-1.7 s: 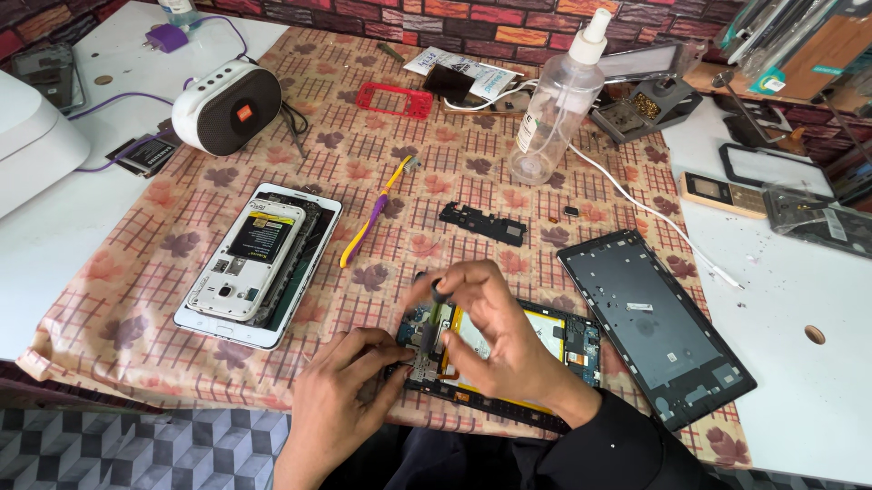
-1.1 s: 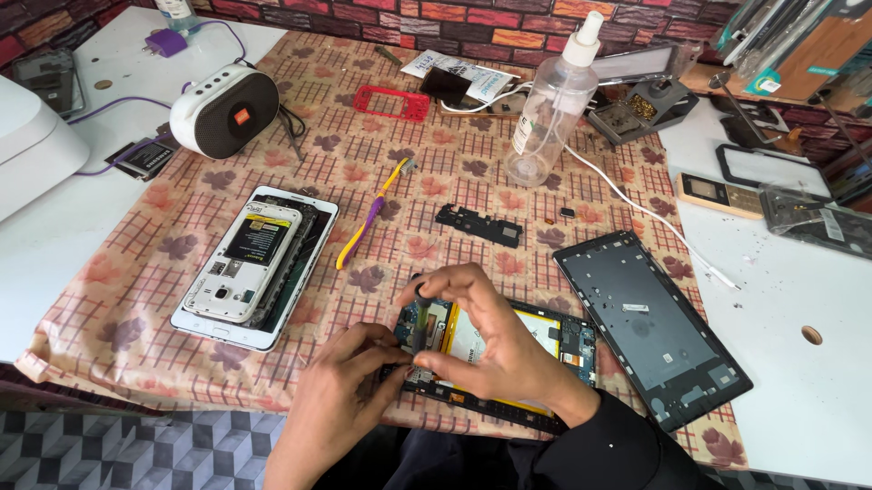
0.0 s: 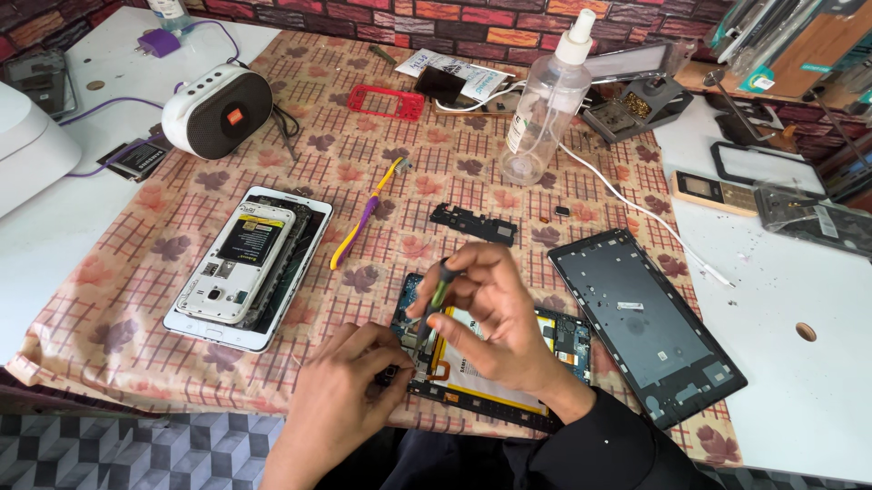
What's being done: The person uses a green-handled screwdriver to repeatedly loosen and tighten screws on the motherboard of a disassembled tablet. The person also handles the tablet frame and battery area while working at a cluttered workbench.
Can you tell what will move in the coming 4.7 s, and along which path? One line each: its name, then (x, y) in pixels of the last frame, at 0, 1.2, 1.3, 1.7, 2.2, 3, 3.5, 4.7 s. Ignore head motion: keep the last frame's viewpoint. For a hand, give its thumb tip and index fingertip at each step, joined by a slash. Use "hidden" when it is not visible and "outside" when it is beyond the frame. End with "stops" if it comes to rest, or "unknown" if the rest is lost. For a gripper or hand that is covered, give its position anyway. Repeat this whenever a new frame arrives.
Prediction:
green and black screwdriver: (435, 305) (467, 253) (467, 254) (456, 266) (434, 298) (433, 299) (435, 315) (424, 311)
left hand: (406, 375)/(403, 367) (613, 332)/(624, 324) (625, 321)/(639, 308) (552, 339)/(562, 296) (401, 340)/(401, 304) (407, 347)/(403, 315) (406, 349)/(406, 316) (407, 348)/(408, 320)
right hand: (430, 323)/(449, 269) (472, 251)/(512, 215) (474, 252)/(512, 215) (453, 276)/(477, 224) (418, 317)/(438, 265) (419, 318)/(436, 267) (430, 334)/(443, 285) (419, 347)/(431, 278)

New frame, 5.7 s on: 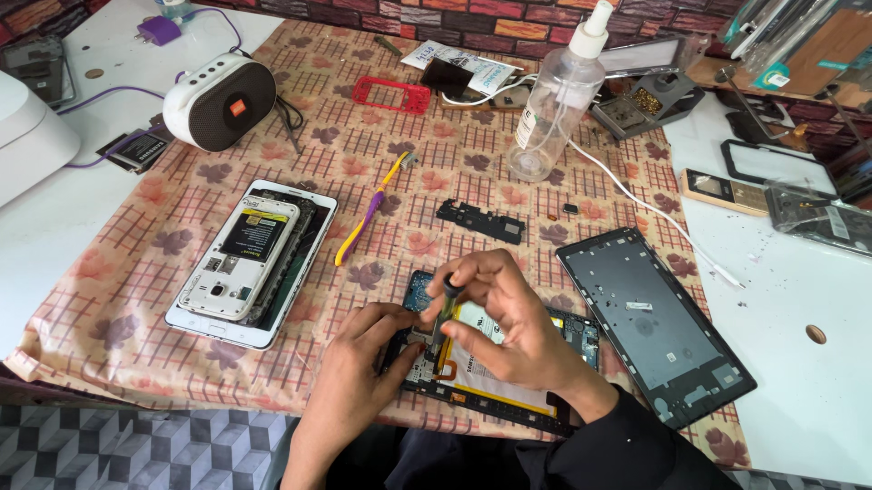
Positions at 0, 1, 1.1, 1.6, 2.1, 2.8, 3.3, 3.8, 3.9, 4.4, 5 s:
green and black screwdriver: (443, 316) (449, 311) (448, 317) (451, 315) (466, 303) (685, 202) (630, 216) (457, 312) (447, 330) (443, 337) (434, 355)
left hand: (417, 351)/(416, 322) (421, 361)/(429, 348) (423, 363)/(431, 348) (430, 364)/(432, 329) (435, 361)/(432, 333) (599, 305)/(609, 286) (514, 328)/(547, 311) (383, 311)/(392, 298) (392, 313)/(394, 302) (393, 318)/(399, 306) (399, 323)/(403, 312)
right hand: (444, 336)/(457, 286) (443, 339)/(453, 285) (449, 333)/(454, 290) (444, 341)/(456, 297) (475, 310)/(491, 266) (710, 211)/(796, 190) (647, 221)/(723, 183) (462, 321)/(478, 268) (453, 341)/(461, 296) (452, 355)/(459, 311) (443, 382)/(448, 337)

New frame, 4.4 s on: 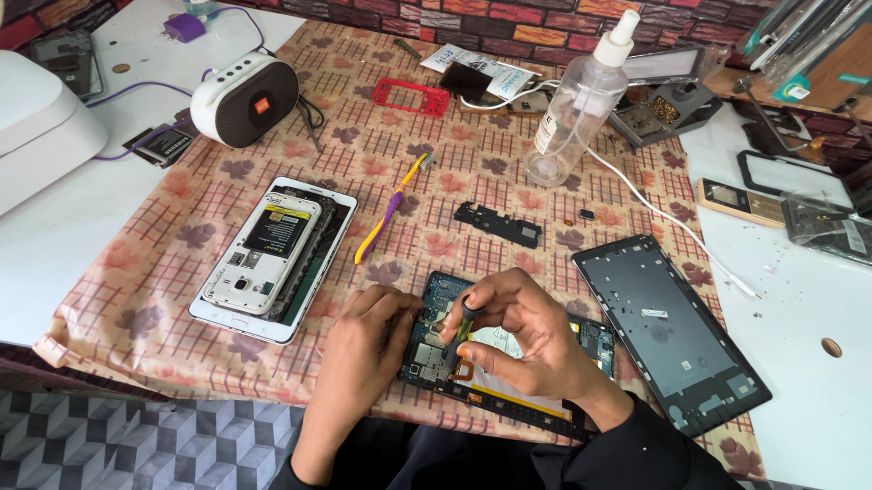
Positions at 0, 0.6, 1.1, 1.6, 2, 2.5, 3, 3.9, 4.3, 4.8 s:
green and black screwdriver: (461, 335) (452, 352) (462, 345) (454, 353) (455, 345) (457, 337) (454, 334) (456, 342) (453, 348) (451, 349)
left hand: (409, 315)/(415, 304) (415, 320)/(419, 310) (419, 326)/(421, 311) (417, 330)/(422, 309) (422, 332)/(425, 310) (434, 347)/(424, 314) (434, 346)/(425, 313) (427, 348)/(425, 312) (429, 357)/(427, 316) (432, 357)/(426, 318)
right hand: (468, 353)/(477, 310) (460, 379)/(466, 335) (462, 366)/(478, 330) (460, 386)/(469, 331) (460, 370)/(467, 327) (456, 366)/(464, 316) (453, 371)/(462, 310) (454, 374)/(465, 320) (447, 386)/(456, 325) (450, 383)/(456, 328)

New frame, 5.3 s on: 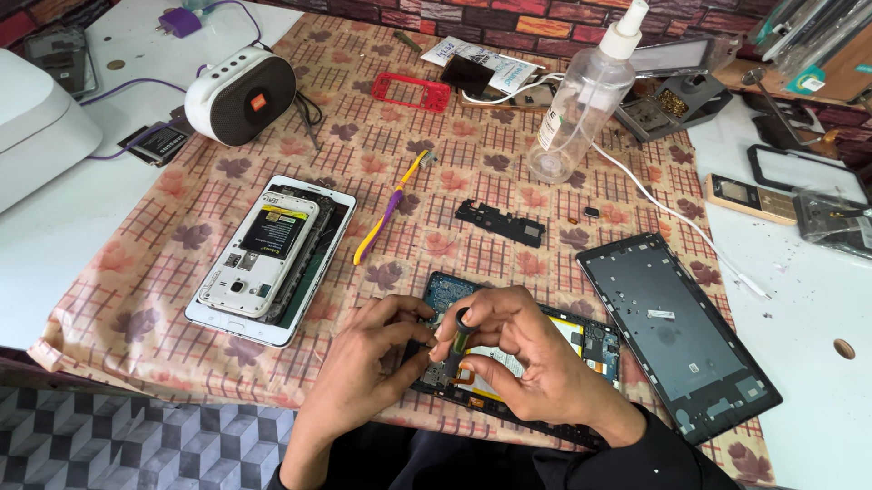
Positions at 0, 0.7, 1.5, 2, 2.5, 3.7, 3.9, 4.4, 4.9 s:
green and black screwdriver: (456, 347) (473, 325) (835, 224) (812, 221) (766, 219) (701, 265) (700, 266) (669, 268) (692, 266)
left hand: (426, 364)/(431, 341) (434, 383)/(437, 363) (622, 333)/(634, 324) (556, 315)/(591, 303) (376, 342)/(411, 305) (361, 364)/(414, 323) stops
right hand: (465, 367)/(468, 321) (480, 341)/(509, 283) (831, 245)/outside (794, 239)/outside (744, 236)/(866, 213) (695, 278)/(764, 242) (690, 281)/(757, 245) (668, 277)/(724, 241) (687, 278)/(750, 244)

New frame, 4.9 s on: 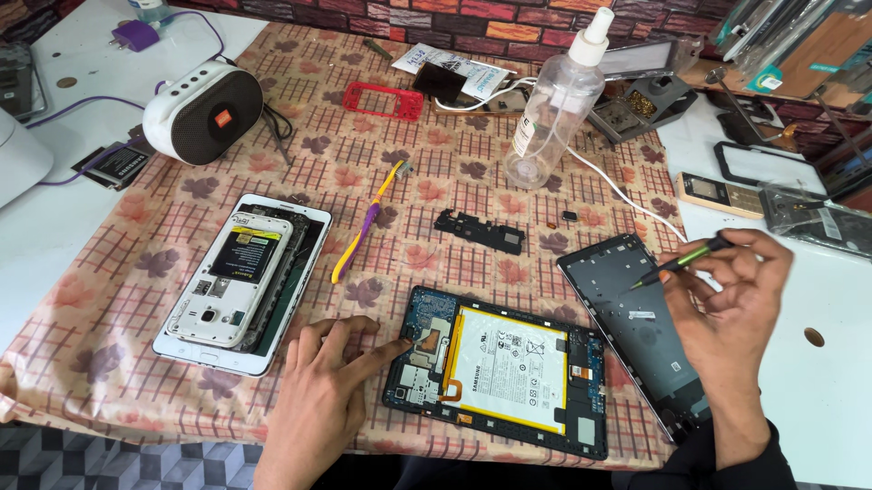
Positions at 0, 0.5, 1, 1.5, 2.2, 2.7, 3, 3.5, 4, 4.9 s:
green and black screwdriver: (670, 265) (670, 267) (658, 275) (666, 270) (484, 240) (458, 252) stops
left hand: (352, 380)/(399, 339) (353, 382)/(400, 341) (352, 381)/(399, 343) (351, 382)/(399, 343) (356, 380)/(402, 327) (361, 379)/(402, 329) (361, 378)/(402, 328) (363, 376)/(402, 327) (370, 336)/(409, 280) (380, 331)/(416, 285)
right hand: (667, 277)/(725, 243) (662, 276)/(729, 241) (653, 281)/(710, 241) (659, 280)/(721, 245) (481, 250)/(525, 198) (459, 265)/(491, 215) (459, 267)/(493, 217) (460, 268)/(490, 217) (459, 266)/(492, 217) (459, 271)/(491, 225)

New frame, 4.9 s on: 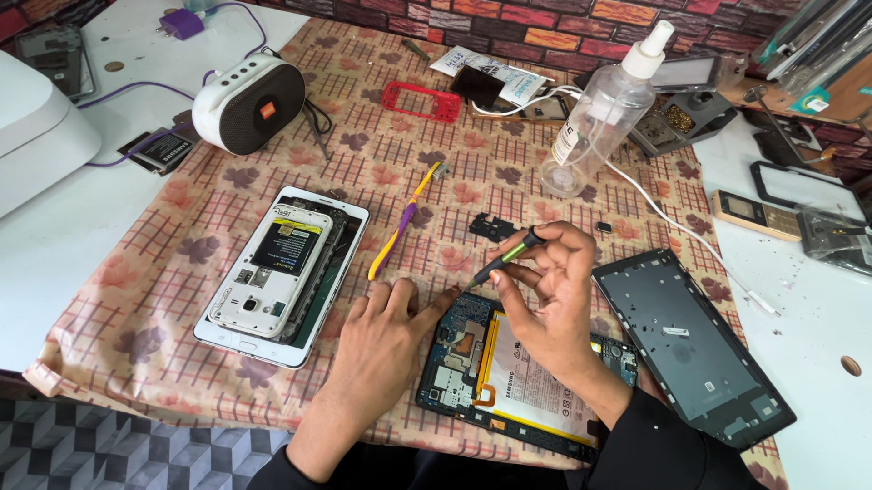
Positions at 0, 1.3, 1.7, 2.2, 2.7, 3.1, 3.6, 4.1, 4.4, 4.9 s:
green and black screwdriver: (499, 263) (487, 264) (479, 258) (485, 264) (478, 267) (490, 274) (549, 253) (728, 296) (718, 300) (734, 294)
right hand: (497, 277)/(536, 233) (475, 270)/(512, 233) (483, 268)/(506, 234) (465, 279)/(503, 235) (472, 285)/(497, 247) (470, 283)/(513, 244) (542, 264)/(599, 210) (716, 312)/(798, 273) (704, 315)/(783, 276) (722, 308)/(805, 270)

